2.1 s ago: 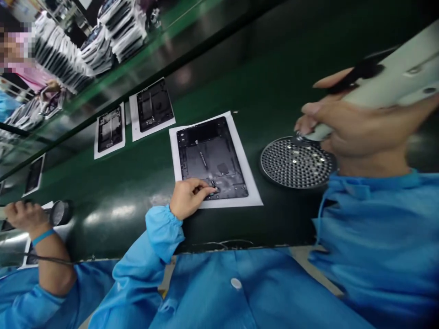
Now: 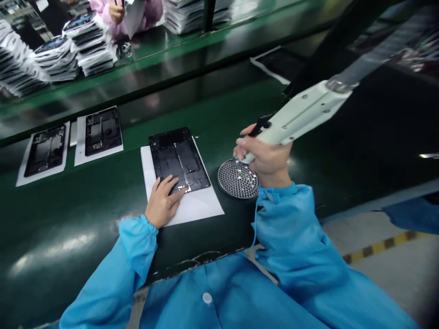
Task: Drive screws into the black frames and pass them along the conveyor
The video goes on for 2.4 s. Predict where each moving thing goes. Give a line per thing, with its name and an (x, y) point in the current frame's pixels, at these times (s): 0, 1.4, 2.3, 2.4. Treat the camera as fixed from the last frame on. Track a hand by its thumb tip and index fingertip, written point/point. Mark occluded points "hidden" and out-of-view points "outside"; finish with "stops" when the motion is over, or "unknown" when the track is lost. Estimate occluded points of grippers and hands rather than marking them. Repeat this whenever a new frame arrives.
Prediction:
pale green electric screwdriver: (298, 114) (281, 125) (208, 155) (207, 155)
black tablet frame on white sheet: (178, 163) (187, 159) (174, 164) (173, 164)
right hand: (235, 141)/(244, 136) (242, 140)/(246, 133) (173, 175)/(176, 167) (173, 177)/(175, 168)

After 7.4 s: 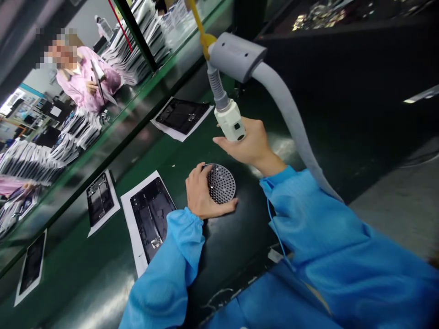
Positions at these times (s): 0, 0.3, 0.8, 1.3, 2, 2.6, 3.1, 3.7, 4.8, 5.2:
pale green electric screwdriver: (230, 122) (229, 122) (222, 133) (222, 133) (217, 151) (211, 156) (207, 162) (209, 167) (200, 165) (202, 165)
round perforated screw tray: (219, 185) (215, 177) (207, 181) (224, 201) (219, 206) stops
black tablet frame on white sheet: (154, 219) (154, 219) (154, 219) (154, 219) (162, 218) (159, 220) (157, 220) (163, 208) stops
left hand: (237, 197)/(213, 163) (230, 190)/(206, 160) (217, 176)/(193, 163) (199, 202)/(196, 193) (141, 226)/(140, 236) (140, 229)/(126, 221) (171, 259)/(179, 254) (183, 235)/(187, 234) (179, 229)/(176, 222) (180, 228)/(178, 228)
right hand: (214, 138)/(221, 131) (212, 139)/(224, 136) (209, 147)/(219, 144) (208, 150)/(214, 145) (190, 176)/(194, 168) (190, 179)/(192, 171) (188, 182)/(191, 174) (187, 188)/(189, 176) (180, 194)/(178, 186) (180, 194)/(180, 187)

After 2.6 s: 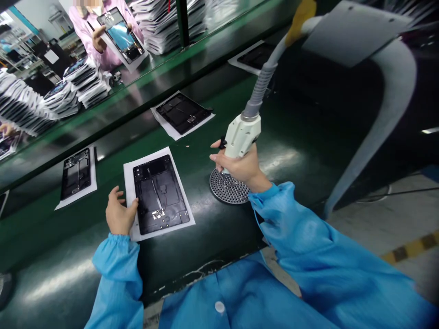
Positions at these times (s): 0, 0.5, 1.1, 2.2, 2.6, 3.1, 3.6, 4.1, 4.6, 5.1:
pale green electric screwdriver: (241, 137) (233, 143) (233, 148) (238, 137) (240, 138) (239, 139) (234, 145) (193, 165) (192, 174) (258, 129)
black tablet frame on white sheet: (160, 194) (160, 192) (168, 182) (168, 183) (167, 182) (167, 182) (166, 183) (161, 177) (161, 176) (165, 179)
left hand: (137, 198)/(124, 188) (166, 229)/(173, 227) (180, 211)/(184, 212) (177, 205)/(174, 199) (179, 204)/(177, 204) (181, 206)/(180, 205) (182, 212)/(184, 209) (185, 207)/(190, 201) (185, 208)/(189, 202) (181, 209)/(186, 203)
right hand: (210, 156)/(214, 149) (207, 158)/(211, 152) (204, 164)/(208, 154) (200, 166)/(202, 157) (200, 166)/(205, 158) (200, 166)/(203, 158) (194, 173)/(194, 163) (169, 188)/(169, 178) (166, 194)/(166, 184) (212, 153)/(219, 143)

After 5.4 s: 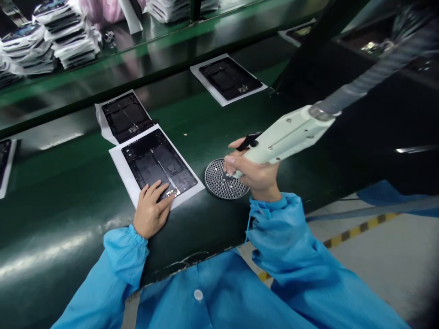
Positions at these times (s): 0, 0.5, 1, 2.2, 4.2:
pale green electric screwdriver: (288, 135) (263, 147) (277, 140) (200, 154) (254, 121)
black tablet frame on white sheet: (158, 165) (162, 166) (159, 169) (145, 177) (113, 119)
black tablet frame on white sheet: (126, 117) (126, 117) (126, 117) (126, 117) (75, 125)
left hand: (169, 202)/(175, 197) (168, 202)/(174, 196) (172, 200)/(171, 192) (171, 204)/(167, 205) (80, 159)/(87, 152)
right hand: (223, 156)/(230, 146) (213, 164)/(218, 154) (201, 166)/(205, 153) (165, 177)/(167, 164) (237, 129)/(238, 127)

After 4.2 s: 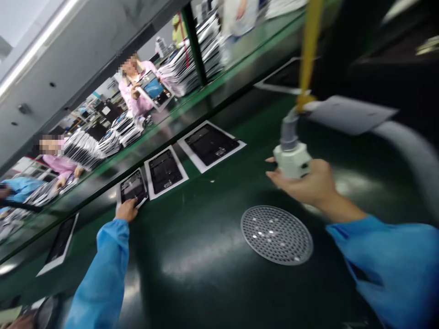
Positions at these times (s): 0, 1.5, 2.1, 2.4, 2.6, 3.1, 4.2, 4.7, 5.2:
pale green electric screwdriver: (292, 161) (314, 152) (328, 201) (296, 192) (309, 183) (278, 186) (293, 186) (294, 190) (255, 206)
black tablet frame on white sheet: (132, 189) (165, 210) (198, 214) (196, 214) (202, 215) (204, 216) (206, 218) (206, 218) (202, 213)
left hand: (135, 209)/(140, 202) (163, 248)/(171, 238) (196, 259)/(203, 257) (192, 262)/(200, 257) (203, 266)/(211, 261) (214, 245)/(209, 240) (212, 245)/(213, 247) (220, 254)/(215, 254) (212, 256)/(221, 250)
right hand: (271, 172)/(275, 168) (268, 172)/(272, 155) (257, 215)/(263, 203) (245, 208)/(248, 195) (247, 203)/(252, 194) (239, 205)/(239, 194) (239, 207)/(244, 197) (236, 211)/(246, 201) (209, 229)/(214, 217)

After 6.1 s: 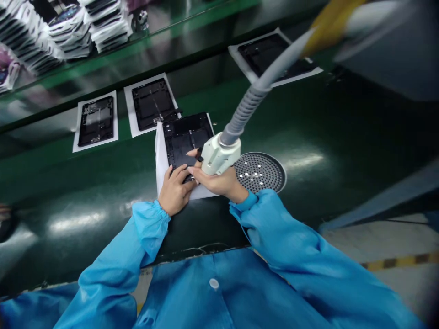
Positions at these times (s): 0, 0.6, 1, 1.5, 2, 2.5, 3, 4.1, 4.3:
pale green electric screwdriver: (219, 155) (363, 109) (340, 113) (328, 113) (319, 115) (215, 151) (215, 154) (179, 160) (179, 157)
black tablet frame on white sheet: (189, 146) (198, 151) (202, 150) (204, 149) (199, 151) (185, 156) (183, 155) (167, 75) (167, 75)
left hand: (192, 186)/(199, 183) (194, 190)/(195, 189) (192, 190)/(194, 189) (191, 189)/(193, 189) (195, 187)/(192, 182) (154, 169)/(154, 175) (173, 172)/(162, 182) unknown
right hand: (188, 168)/(186, 160) (272, 131)/(286, 119) (272, 131)/(281, 119) (268, 131)/(274, 122) (232, 143)/(241, 129) (180, 172)/(184, 162) (180, 174)/(186, 168) (175, 176)/(185, 172) (174, 174)/(186, 170)

